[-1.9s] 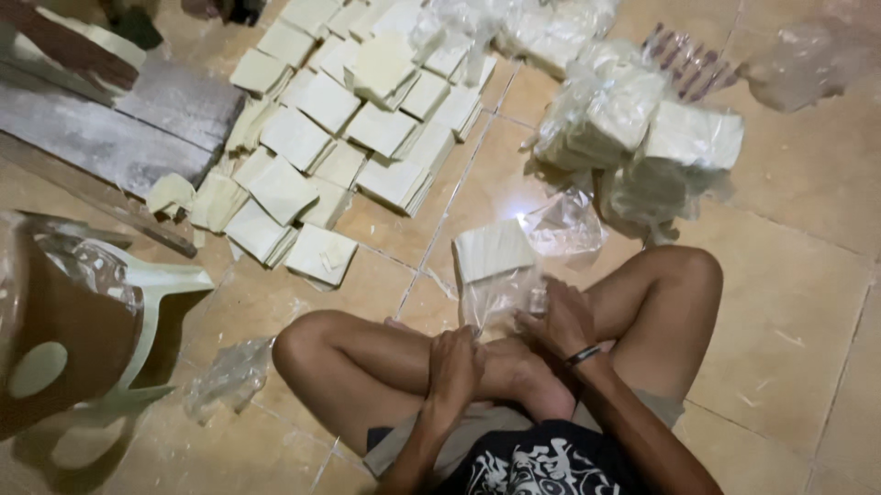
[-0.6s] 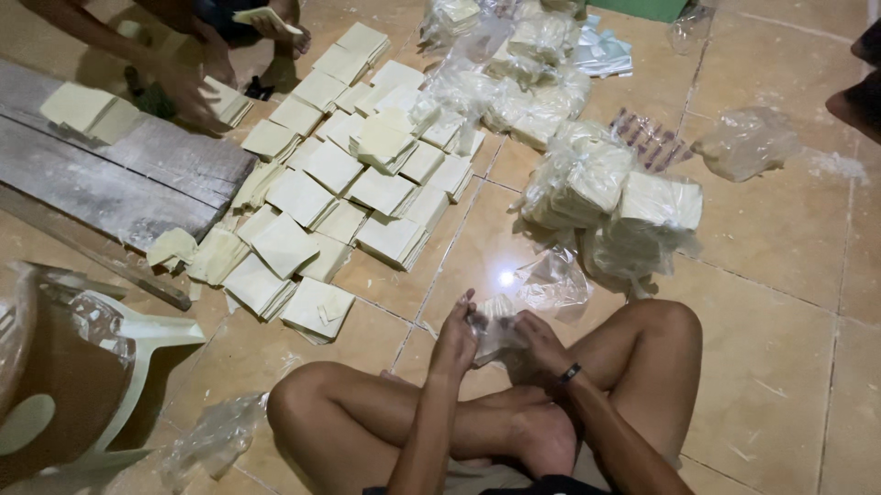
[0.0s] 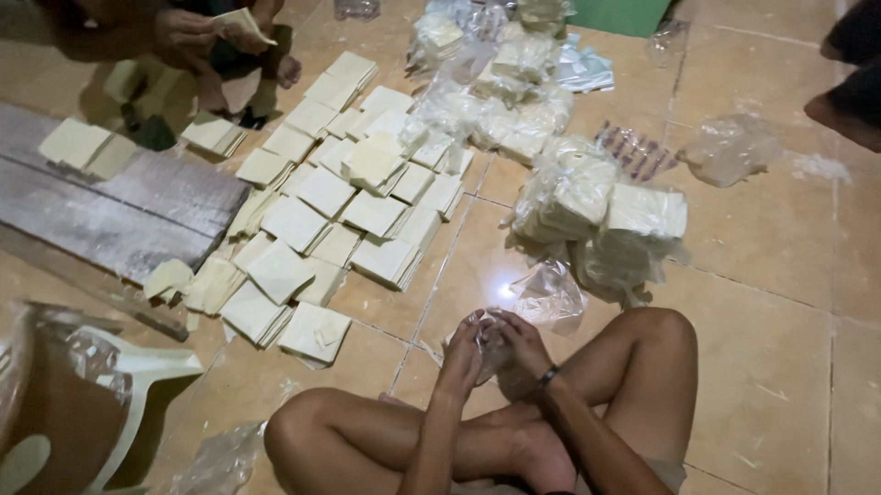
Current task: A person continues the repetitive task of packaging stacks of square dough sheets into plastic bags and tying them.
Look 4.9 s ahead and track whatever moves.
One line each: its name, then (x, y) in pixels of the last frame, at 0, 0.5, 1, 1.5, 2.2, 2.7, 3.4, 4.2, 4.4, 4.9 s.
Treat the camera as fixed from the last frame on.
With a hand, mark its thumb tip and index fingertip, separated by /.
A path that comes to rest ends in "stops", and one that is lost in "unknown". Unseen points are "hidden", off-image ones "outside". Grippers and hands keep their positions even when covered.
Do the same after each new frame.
clear plastic bag of square dough sheets: (490, 352) (486, 352) (480, 353) (482, 355) (487, 349) (485, 344) (477, 339) (479, 335) (479, 334) (481, 343)
left hand: (481, 331)/(484, 318) (487, 330)/(487, 328) (486, 328)/(492, 341) (480, 325)/(490, 332) (479, 327)/(486, 334) stops
right hand: (500, 329)/(491, 319) (492, 330)/(496, 316) (490, 334)/(491, 316) (492, 327)/(494, 331) (502, 320)/(502, 324) (494, 321)/(495, 322) (485, 350)/(489, 348) (485, 348)/(490, 348) (485, 350)/(491, 346) (490, 336)/(487, 326)

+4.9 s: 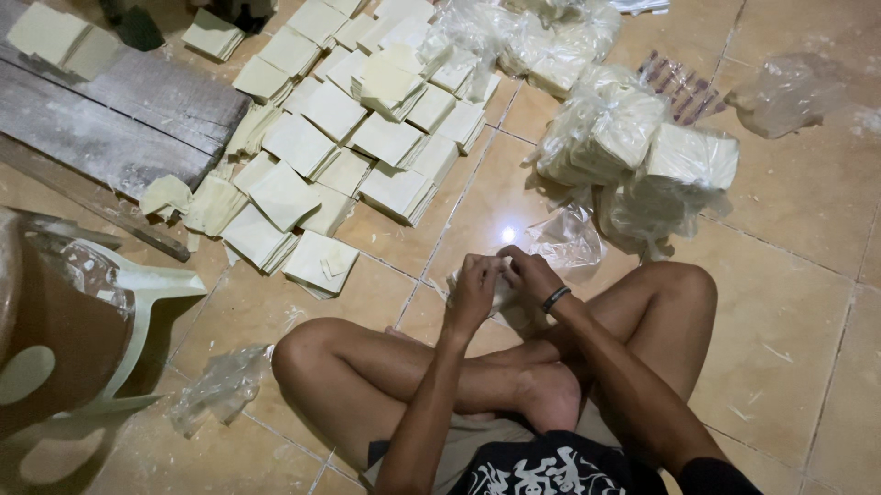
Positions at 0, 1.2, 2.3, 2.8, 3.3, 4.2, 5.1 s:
left hand: (500, 269)/(504, 278) (518, 284)/(504, 287) (511, 287)/(508, 284) (485, 278)/(492, 284) (470, 262)/(479, 279) (480, 261)/(489, 266) (478, 262)/(490, 258)
right hand: (506, 278)/(503, 268) (509, 285)/(513, 267) (518, 282)/(513, 265) (530, 261)/(517, 278) (516, 279)/(516, 301) (518, 277)/(515, 284) (511, 267)/(512, 259)

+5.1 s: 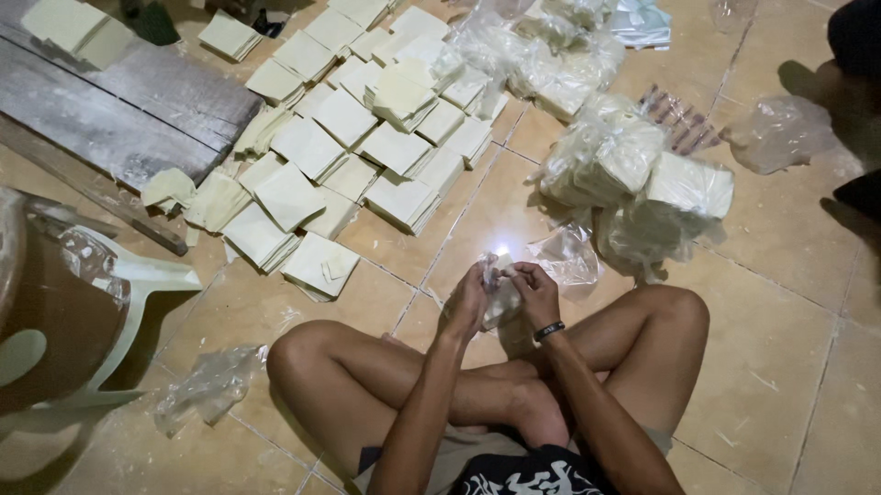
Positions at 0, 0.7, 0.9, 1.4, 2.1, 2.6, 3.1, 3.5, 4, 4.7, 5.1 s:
left hand: (486, 273)/(497, 270) (503, 280)/(504, 277) (507, 278)/(508, 277) (496, 278)/(504, 275) (505, 281)/(508, 284) (502, 286)/(502, 289) (505, 284)/(508, 288) (509, 304)/(499, 281) (503, 311)/(502, 307) (484, 278)/(492, 286) (478, 279)/(489, 288)
right hand: (514, 282)/(514, 273) (498, 283)/(498, 277) (500, 283)/(499, 267) (504, 292)/(508, 290) (503, 298)/(509, 283) (499, 289)/(498, 284) (505, 292)/(508, 282) (513, 293)/(513, 279) (528, 271)/(533, 270) (552, 272)/(551, 274) (503, 304)/(501, 288)

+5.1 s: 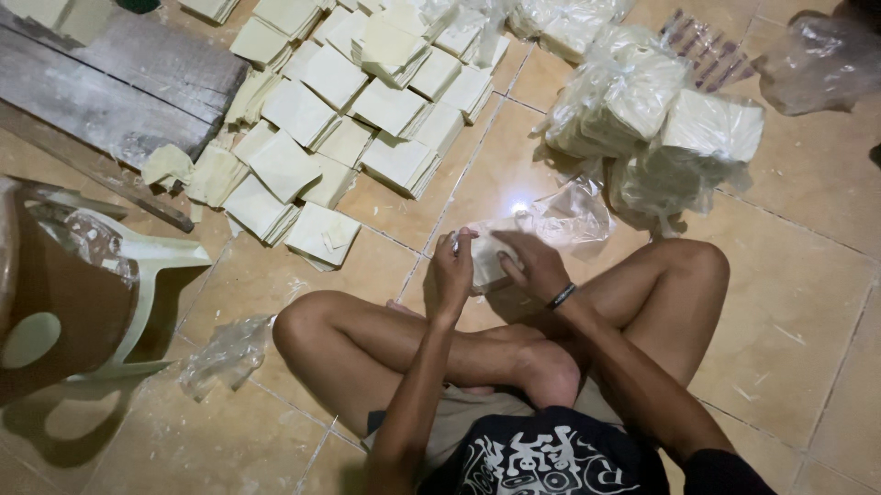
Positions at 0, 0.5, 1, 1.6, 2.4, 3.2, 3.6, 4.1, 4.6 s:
clear plastic bag of square dough sheets: (494, 256) (506, 258) (503, 253) (503, 256) (492, 253) (487, 210) (485, 227) (485, 265) (480, 266)
left hand: (468, 237)/(482, 246) (480, 255)/(480, 246) (510, 289)/(494, 295) (504, 275)/(496, 281) (455, 195)/(457, 200) (474, 159)/(472, 155) (461, 181)/(469, 175) (458, 197)/(461, 188) (466, 215)/(451, 200)
right hand: (502, 261)/(499, 245) (534, 257)/(546, 255) (550, 259)/(561, 253) (557, 309)/(567, 303) (528, 173)/(525, 181) (501, 170)/(510, 138) (491, 192)/(496, 169) (519, 201)/(513, 189) (485, 273)/(496, 245)

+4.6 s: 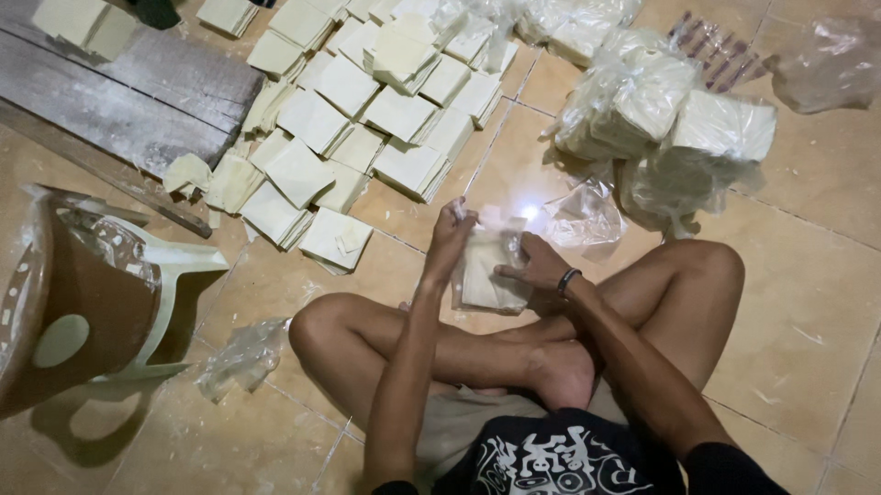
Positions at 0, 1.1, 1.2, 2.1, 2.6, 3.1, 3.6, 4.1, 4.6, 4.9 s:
clear plastic bag of square dough sheets: (491, 271) (505, 218) (504, 222) (499, 247) (496, 251) (507, 252) (499, 253) stops
left hand: (477, 221)/(461, 207) (463, 208)/(468, 210) (462, 207)/(466, 211) (489, 331)/(483, 328) (497, 272)/(503, 269) (491, 244)/(501, 232) (502, 250)/(508, 233) (505, 251)/(494, 245) (512, 254)/(509, 244) (512, 250)/(512, 250)
right hand: (496, 278)/(507, 250) (550, 194)/(541, 203) (549, 195)/(541, 206) (539, 298)/(544, 294) (517, 268)/(505, 264) (542, 248)/(533, 247) (523, 248)/(515, 246) (512, 253)/(506, 239) (510, 254)/(513, 248) (515, 247)/(517, 236)

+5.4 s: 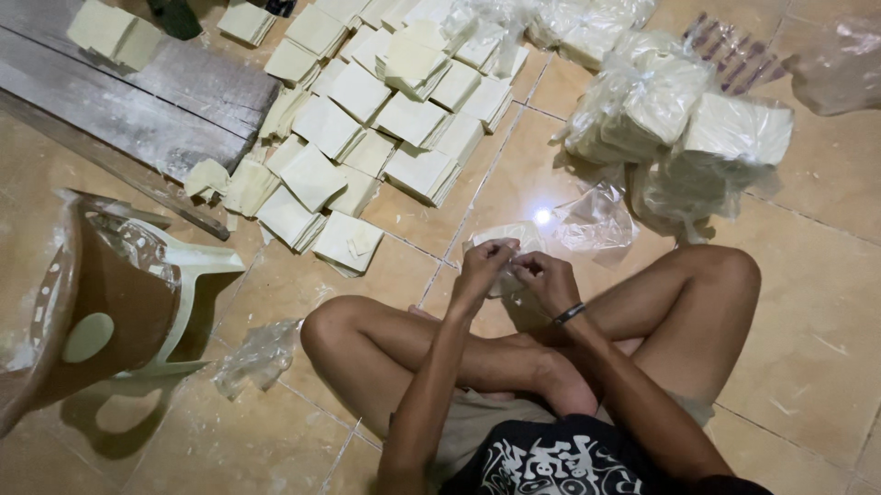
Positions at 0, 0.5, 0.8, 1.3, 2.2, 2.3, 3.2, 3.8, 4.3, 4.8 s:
left hand: (517, 251)/(517, 253) (517, 263)/(522, 260) (517, 266)/(523, 257) (515, 261)/(511, 261) (522, 311)/(515, 311) (514, 312)/(509, 315) (514, 282)/(516, 291) (539, 294)/(534, 238) (536, 282)/(537, 238) (534, 287)/(530, 245)
right hand: (513, 276)/(515, 269) (515, 260)/(517, 251) (523, 261)/(515, 252) (524, 265)/(524, 261) (535, 245)/(538, 246) (537, 245)/(540, 246) (545, 241)/(545, 244) (546, 246)/(547, 251) stops

